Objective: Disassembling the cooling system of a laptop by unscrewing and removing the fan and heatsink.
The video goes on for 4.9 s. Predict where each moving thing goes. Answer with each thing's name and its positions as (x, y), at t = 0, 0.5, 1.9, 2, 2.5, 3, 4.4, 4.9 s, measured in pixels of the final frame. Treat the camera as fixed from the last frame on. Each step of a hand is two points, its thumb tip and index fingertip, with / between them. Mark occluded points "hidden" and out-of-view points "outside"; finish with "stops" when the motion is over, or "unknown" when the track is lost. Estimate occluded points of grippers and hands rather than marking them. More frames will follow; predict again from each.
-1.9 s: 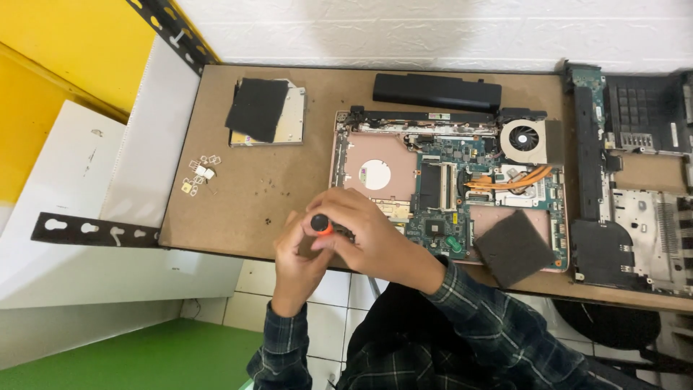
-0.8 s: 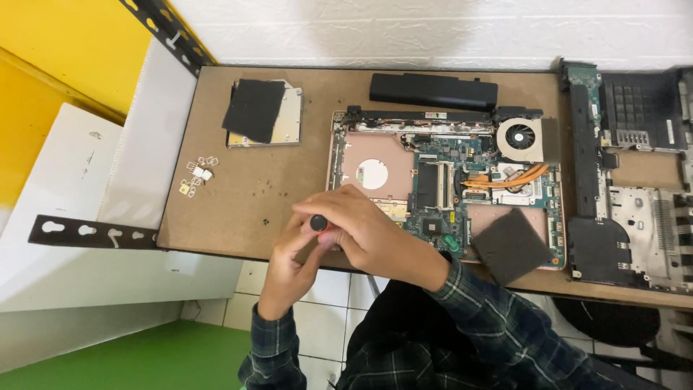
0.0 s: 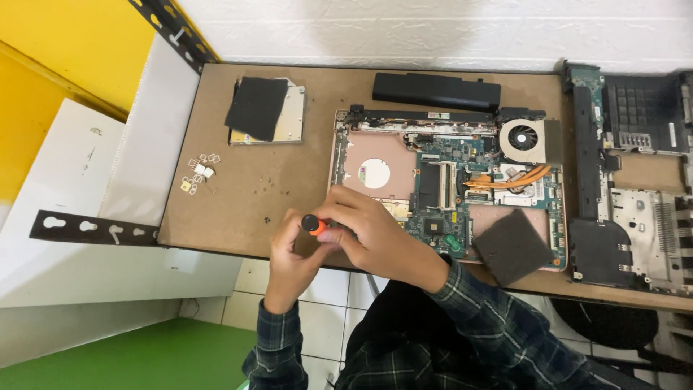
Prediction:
orange and black screwdriver: (315, 226) (324, 221) (352, 203) (351, 203) (351, 206) (513, 198) (523, 201) (523, 200)
left hand: (341, 241)/(326, 233) (337, 239)/(336, 226) (332, 240)/(331, 226) (330, 239)/(330, 228) (325, 232)/(325, 227) (261, 207)/(255, 200) (254, 207)/(235, 190) (258, 203)/(241, 186)
right hand: (314, 235)/(314, 230) (317, 225)/(311, 223) (357, 197)/(338, 189) (357, 197)/(339, 189) (364, 197)/(342, 191) (544, 194)/(530, 180) (561, 195)/(544, 183) (558, 196)/(541, 183)

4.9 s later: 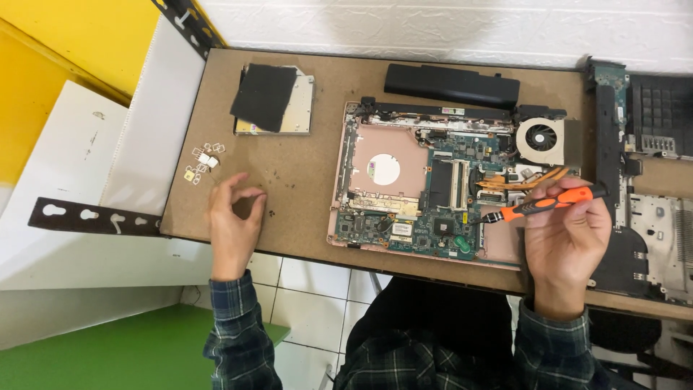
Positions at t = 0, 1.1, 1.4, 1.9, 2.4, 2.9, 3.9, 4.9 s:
orange and black screwdriver: (542, 204) (541, 205) (541, 206) (541, 205) (464, 244) (314, 219) (302, 197) (295, 191)
black square foam pad: (536, 256) (536, 256) (536, 256) (536, 256) (536, 256) (552, 259) (542, 254) (517, 238)
left hand: (265, 196)/(248, 178) (327, 244)/(340, 237) (331, 244)/(344, 238) (350, 249)/(361, 238) (457, 291)/(438, 241) (344, 214)/(334, 206) (309, 190)/(312, 196) (294, 187)/(307, 184)
right hand: (581, 201)/(563, 186) (581, 203)/(562, 188) (580, 202)/(562, 189) (581, 203)/(562, 188) (475, 245)/(463, 230) (562, 234)/(563, 216) (542, 229)/(548, 206) (494, 233)/(483, 213)

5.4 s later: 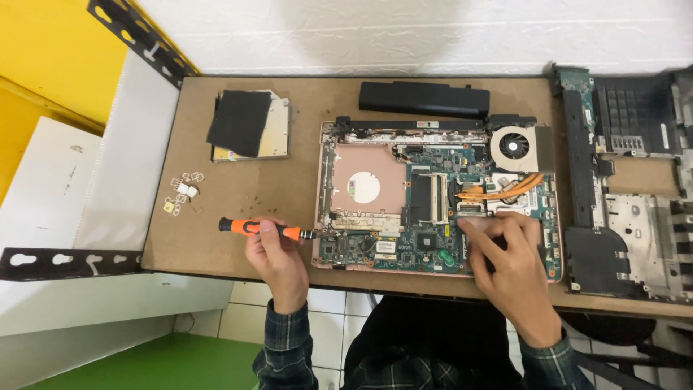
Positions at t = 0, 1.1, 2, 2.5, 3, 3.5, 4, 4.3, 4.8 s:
orange and black screwdriver: (267, 229) (303, 218) (260, 217) (258, 215) (260, 214) (275, 227) (278, 229) stops
left hand: (266, 222)/(282, 228) (324, 225)/(327, 221) (277, 218)/(278, 216) (270, 219)/(274, 225) (271, 220)/(273, 228) (285, 235)/(297, 245) (286, 235)/(299, 245) stops
right hand: (474, 241)/(462, 220) (472, 240)/(465, 220) (469, 241)/(463, 223) (469, 239)/(462, 222) (468, 239)/(462, 222) (458, 248)/(461, 222) stops

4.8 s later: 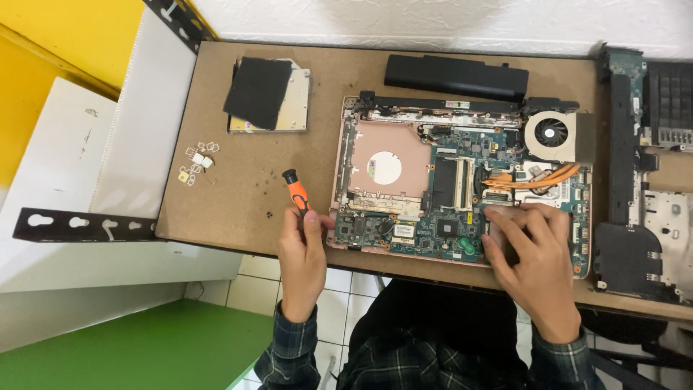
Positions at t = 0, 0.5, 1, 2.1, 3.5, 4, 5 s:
orange and black screwdriver: (301, 205) (305, 194) (311, 185) (317, 168) (332, 94) (343, 95) (322, 89)
left hand: (310, 214)/(320, 225) (315, 202)/(325, 211) (319, 193)/(327, 206) (324, 177)/(332, 183) (336, 110)/(336, 122) (350, 112)/(339, 124) (328, 99)/(332, 110)

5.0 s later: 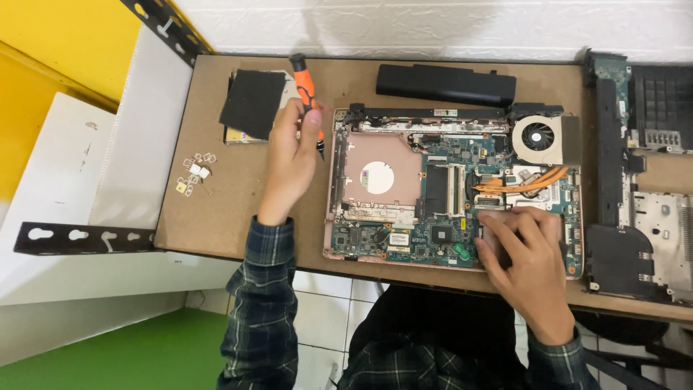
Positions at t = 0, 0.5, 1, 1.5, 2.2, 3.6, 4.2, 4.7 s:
orange and black screwdriver: (309, 102) (312, 171) (311, 182) (306, 182) (304, 211) (294, 247) (295, 245) (308, 245)
black square foam pad: (506, 247) (506, 246) (505, 247) (506, 248) (505, 247) (505, 247) (506, 247) (507, 269)
left hand: (314, 112)/(320, 121) (317, 183)/(317, 198) (317, 192)/(318, 207) (311, 191)/(316, 206) (308, 221)/(312, 237) (310, 236)/(319, 242) (308, 232)/(319, 239) (346, 247)/(323, 253)
right hand: (478, 239)/(481, 216) (477, 239)/(482, 214) (478, 238)/(482, 214) (479, 239)/(482, 214) (478, 241)/(481, 216) (477, 242)/(480, 219) (478, 242)/(481, 220) (458, 270)/(472, 224)

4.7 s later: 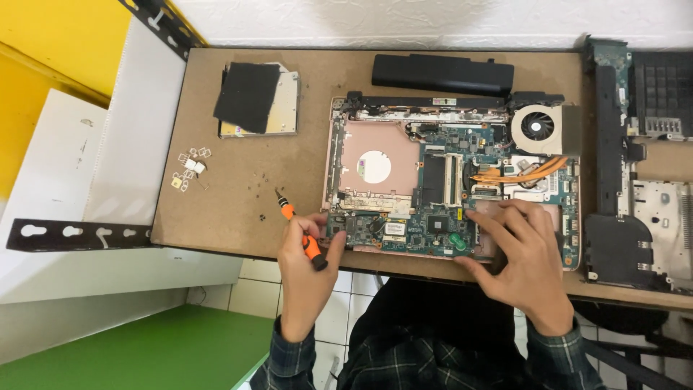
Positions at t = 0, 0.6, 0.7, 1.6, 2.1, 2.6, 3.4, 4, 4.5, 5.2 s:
orange and black screwdriver: (303, 233) (365, 232) (378, 227) (392, 228) (398, 228) (403, 224) (395, 222) (394, 222) (401, 228) (402, 229)
left hand: (341, 235)/(318, 241) (395, 254)/(376, 244) (402, 254)/(390, 242) (413, 250)/(401, 237) (417, 235)/(404, 236) (431, 249)/(411, 234) (425, 253)/(406, 234) (425, 252)/(405, 237) (431, 245)/(405, 241) (428, 247)/(405, 245)
right hand: (455, 259)/(469, 212) (457, 257)/(470, 219) (460, 257)/(471, 220) (475, 257)/(472, 221) (474, 254)/(475, 219) (468, 257)/(480, 203) (468, 257)/(481, 214) stops

